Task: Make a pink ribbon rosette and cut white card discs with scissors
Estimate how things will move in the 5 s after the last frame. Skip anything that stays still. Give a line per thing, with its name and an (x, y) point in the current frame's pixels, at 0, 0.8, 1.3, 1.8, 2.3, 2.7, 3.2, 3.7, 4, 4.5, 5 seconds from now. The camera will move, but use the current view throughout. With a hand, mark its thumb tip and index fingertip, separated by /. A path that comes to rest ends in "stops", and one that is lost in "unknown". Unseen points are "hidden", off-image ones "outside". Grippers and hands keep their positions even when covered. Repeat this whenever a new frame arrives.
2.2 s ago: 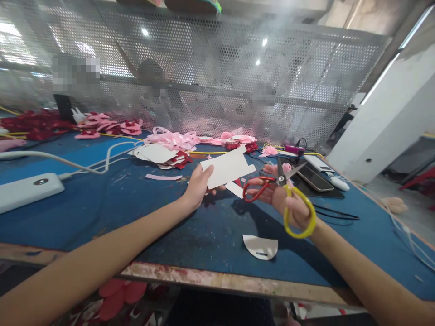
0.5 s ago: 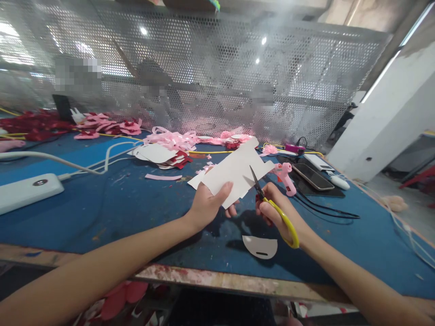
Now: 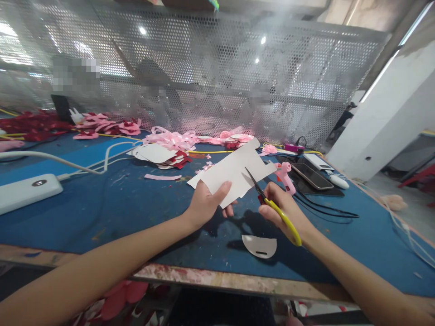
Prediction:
scissors with yellow and red handles: (266, 200) (264, 200) (262, 199) (261, 192) (261, 195) (262, 194) (263, 194) (268, 194) stops
white card sheet: (235, 175) (234, 177) (232, 175) (232, 176) (234, 176) (232, 176) (233, 176) (235, 186) (235, 186) (235, 186) (237, 189)
left hand: (235, 182)/(233, 188) (237, 183)/(235, 192) (235, 180)/(233, 189) (235, 183)/(234, 192) (235, 183)/(234, 189) (235, 181)/(234, 187) (234, 181)/(235, 184) (243, 191)/(241, 200) (242, 190)/(241, 197) (243, 190)/(242, 198) (246, 196)/(245, 204)
right hand: (254, 208)/(267, 204) (250, 211)/(261, 203) (264, 211)/(260, 214) (268, 191)/(259, 202) (263, 206)/(260, 209) (259, 199)/(261, 211) (255, 198)/(265, 210) (262, 197)/(257, 209) (258, 196)/(261, 208) (257, 195)/(256, 208) (260, 196)/(258, 214)

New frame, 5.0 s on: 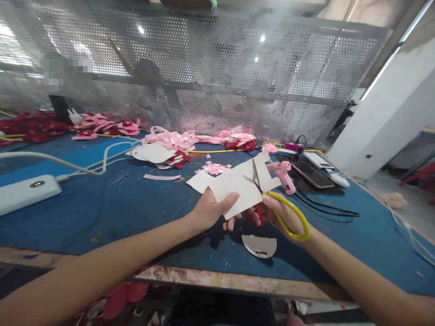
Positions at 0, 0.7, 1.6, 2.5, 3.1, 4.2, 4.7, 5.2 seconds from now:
scissors with yellow and red handles: (268, 195) (269, 196) (267, 192) (273, 190) (274, 185) (283, 183) (284, 179) (286, 177)
white card sheet: (236, 189) (237, 193) (232, 187) (203, 180) (210, 175) stops
red and white card offcut: hidden (267, 174) (262, 171) (265, 168) (266, 165) (277, 161) (278, 158) (280, 156)
small red and white card scrap: hidden hidden hidden (233, 179) (238, 179) (243, 173) (247, 182) (245, 182)
left hand: (245, 196)/(244, 204) (247, 198)/(246, 204) (239, 190)/(234, 195) (200, 180)/(201, 169) (235, 181)/(241, 182) (243, 173)/(243, 171) (246, 181)/(248, 183) (249, 179)/(250, 182)
right hand: (259, 196)/(257, 214) (255, 195)/(264, 218) (255, 193)/(269, 216) (260, 189)/(270, 198) (266, 186)/(277, 194) (275, 181)/(289, 191) (277, 179)/(289, 188) (279, 179)/(290, 187)

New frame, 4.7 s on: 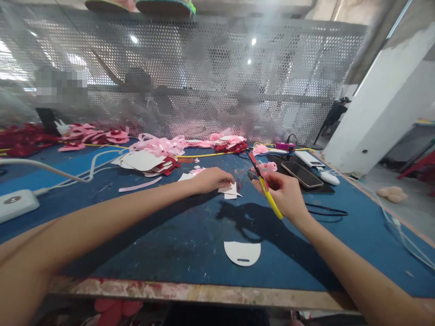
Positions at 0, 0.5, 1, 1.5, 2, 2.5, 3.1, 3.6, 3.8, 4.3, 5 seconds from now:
scissors with yellow and red handles: (263, 184) (265, 182) (266, 183) (265, 200) (264, 184) (267, 179) (266, 180) (266, 180) (262, 187) (260, 194) (234, 184)
slotted white half-disc card: (243, 253) (243, 253) (243, 253) (243, 253) (243, 253) (243, 253) (243, 253) (242, 222) (230, 184) (230, 189) (229, 190)
red and white card offcut: (254, 162) (256, 160) (258, 161) (250, 173) (234, 169) (229, 188) (233, 188) (228, 187) hidden hidden hidden
left hand: (231, 187)/(233, 188) (235, 183)/(237, 187) (232, 176)/(231, 178) (238, 151)/(241, 162) (229, 167)/(229, 165) (227, 194)/(228, 198) (239, 204)/(237, 206) (246, 225)/(235, 223) (235, 188)/(223, 192) (231, 194)/(227, 183) (230, 200)/(232, 179)
right hand: (256, 184)/(269, 193) (257, 184)/(270, 192) (257, 181)/(273, 191) (258, 185)/(267, 188) (260, 181)/(271, 187) (266, 177)/(276, 185) (264, 177)/(275, 186) (263, 178)/(273, 186) (260, 185)/(271, 193) (261, 197)/(269, 199) (232, 202)/(231, 188)

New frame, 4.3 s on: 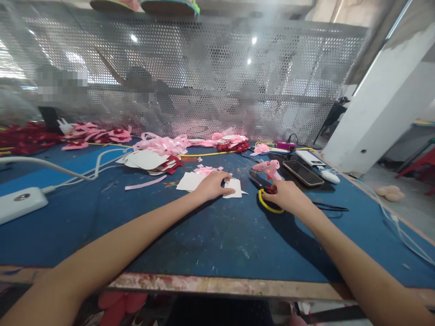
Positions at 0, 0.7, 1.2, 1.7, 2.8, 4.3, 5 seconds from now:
scissors with yellow and red handles: (264, 191) (246, 182) stops
white card sheet: (190, 181) (190, 181) (190, 181) (190, 181) (181, 177) (210, 205) (213, 208)
white card square: hidden (193, 191) hidden hidden (175, 183) (205, 213) (206, 211)
slotted white half-disc card: (233, 187) (232, 188) (230, 189) (264, 209) hidden hidden hidden
left hand: (235, 191)/(231, 181) (235, 197)/(236, 176) (231, 196)/(234, 178) (222, 173)/(223, 173) (171, 171)/(174, 164) (198, 192)/(200, 189) (217, 199)/(217, 191)
right hand: (265, 194)/(272, 196) (236, 199)/(236, 185) (226, 181)/(228, 182) (256, 206)/(247, 198) (190, 178)/(187, 177) unknown

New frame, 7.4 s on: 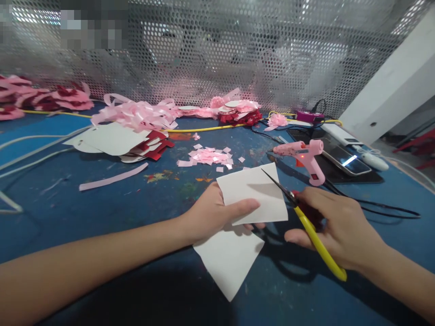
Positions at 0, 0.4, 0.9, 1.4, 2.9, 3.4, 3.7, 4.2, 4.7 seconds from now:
scissors with yellow and red handles: (299, 212) (302, 213) (305, 215) (313, 225) (315, 239) (318, 233) (316, 230) (328, 240) (328, 238)
white card sheet: (253, 195) (250, 195) (250, 194) (264, 215) (255, 217) (261, 215) (258, 212) (268, 222) (266, 221)
left hand: (263, 205)/(263, 205) (259, 205)/(259, 208) (254, 201)/(251, 210) (270, 221)/(269, 226) (286, 226)/(274, 253) (292, 231)/(279, 270) (288, 227)/(277, 252) (294, 230)/(287, 235) (288, 226)/(280, 223)
right hand: (284, 234)/(295, 212) (288, 232)/(306, 224) (289, 227)/(309, 224) (310, 266)/(307, 226) (329, 293)/(290, 244) (337, 296)/(313, 246) (322, 281)/(314, 245) (349, 299)/(310, 245) (353, 307)/(333, 253)

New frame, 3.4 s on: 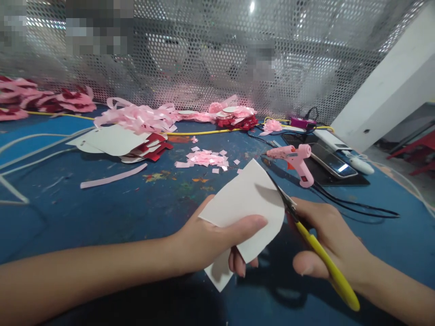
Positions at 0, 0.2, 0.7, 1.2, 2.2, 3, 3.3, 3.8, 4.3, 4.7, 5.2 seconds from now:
scissors with yellow and red handles: (301, 228) (300, 227) (308, 233) (310, 232) (310, 230) (312, 240) (313, 238) (312, 234) (311, 235) (313, 236) (311, 239)
white card sheet: (246, 208) (243, 205) (252, 214) (249, 212) (253, 212) (251, 202) (252, 201) (247, 198) (253, 206) stops
left hand: (271, 220)/(258, 254) (268, 217)/(258, 240) (272, 220)/(269, 226) (266, 215)/(262, 214) (266, 207)/(261, 221) (268, 214)/(246, 267) (272, 215)/(247, 271) (271, 212)/(250, 254) (273, 221)/(249, 266) (270, 220)/(245, 252) (271, 212)/(260, 237)
right hand: (299, 268)/(293, 237) (291, 260)/(294, 237) (305, 268)/(290, 236) (309, 275)/(308, 243) (310, 284)/(306, 240) (320, 289)/(270, 235) (332, 305)/(275, 233) (308, 273)/(305, 244) (313, 283)/(288, 239) (316, 281)/(309, 244) (310, 287)/(284, 235)

